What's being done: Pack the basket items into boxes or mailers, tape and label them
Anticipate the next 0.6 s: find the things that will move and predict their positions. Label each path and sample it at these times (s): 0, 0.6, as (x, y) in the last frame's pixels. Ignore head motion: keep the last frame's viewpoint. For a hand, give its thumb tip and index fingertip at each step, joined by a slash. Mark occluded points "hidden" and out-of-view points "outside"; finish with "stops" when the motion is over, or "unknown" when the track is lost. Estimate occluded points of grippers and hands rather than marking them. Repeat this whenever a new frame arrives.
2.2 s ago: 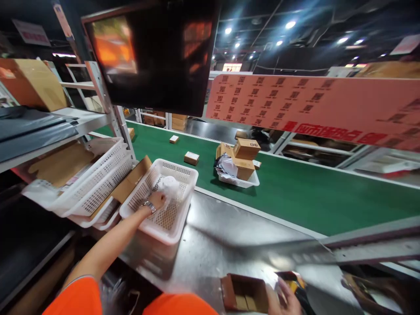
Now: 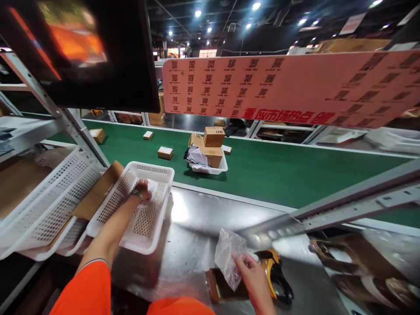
clear bubble wrap pouch: (230, 255) (191, 276)
round white jar: (150, 189) (204, 257)
left hand: (150, 193)/(149, 187) (200, 251)/(205, 242)
right hand: (233, 253)/(240, 268) (208, 244)/(214, 252)

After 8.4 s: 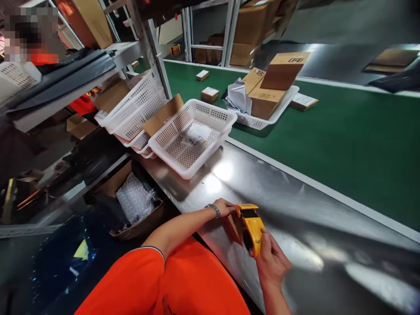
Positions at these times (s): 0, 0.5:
left hand: (237, 210)/(238, 210) (242, 201)/(237, 212)

